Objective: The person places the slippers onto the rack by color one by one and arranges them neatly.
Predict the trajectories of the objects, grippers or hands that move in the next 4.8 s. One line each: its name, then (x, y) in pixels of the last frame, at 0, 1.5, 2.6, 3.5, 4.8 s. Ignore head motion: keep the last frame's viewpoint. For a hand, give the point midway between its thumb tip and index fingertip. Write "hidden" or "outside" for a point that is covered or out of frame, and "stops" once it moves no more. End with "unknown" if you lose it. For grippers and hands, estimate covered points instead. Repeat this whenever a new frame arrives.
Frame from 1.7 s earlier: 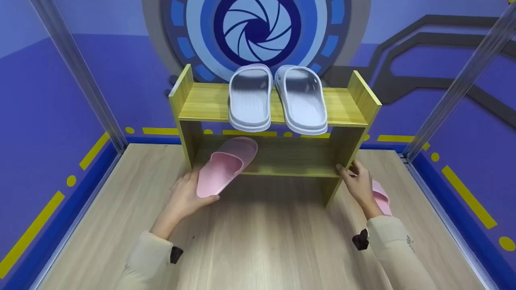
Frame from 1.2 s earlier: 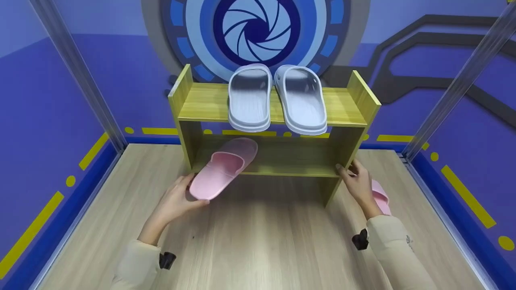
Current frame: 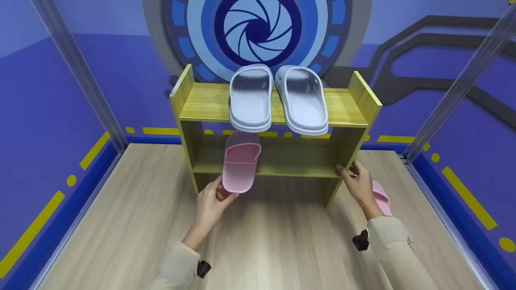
left hand: (235, 188) (188, 150) (195, 152) stops
right hand: (343, 164) (343, 165) (349, 163) (382, 193) (381, 213)

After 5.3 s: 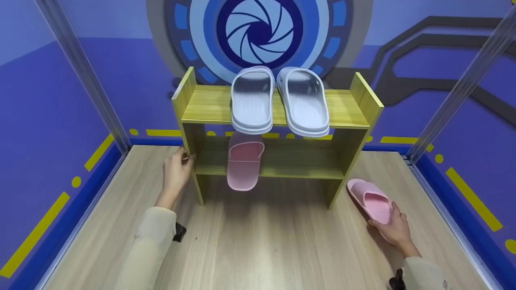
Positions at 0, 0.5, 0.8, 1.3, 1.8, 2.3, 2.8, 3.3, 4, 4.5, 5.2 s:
pink slipper: (371, 201) (369, 204) (368, 210) (361, 221) (353, 224) (338, 219) (321, 211) (315, 198) (311, 175) (310, 167) (312, 169)
right hand: (384, 215) (386, 217) (389, 220) (383, 227) (373, 230) (357, 227) (341, 222) (337, 210) (329, 191) (324, 184) (327, 187)

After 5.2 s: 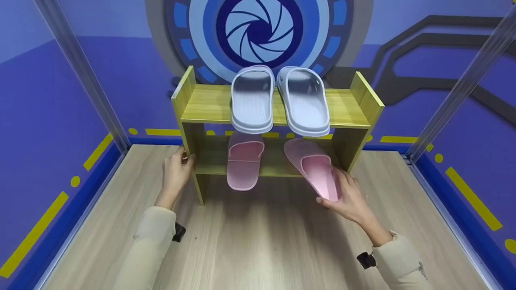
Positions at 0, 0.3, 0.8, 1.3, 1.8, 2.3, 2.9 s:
pink slipper: (313, 169) (317, 172) (314, 170) (305, 167) (298, 165) (296, 162) (294, 161)
right hand: (327, 186) (336, 194) (335, 198) (322, 194) (313, 191) (308, 189) (306, 187)

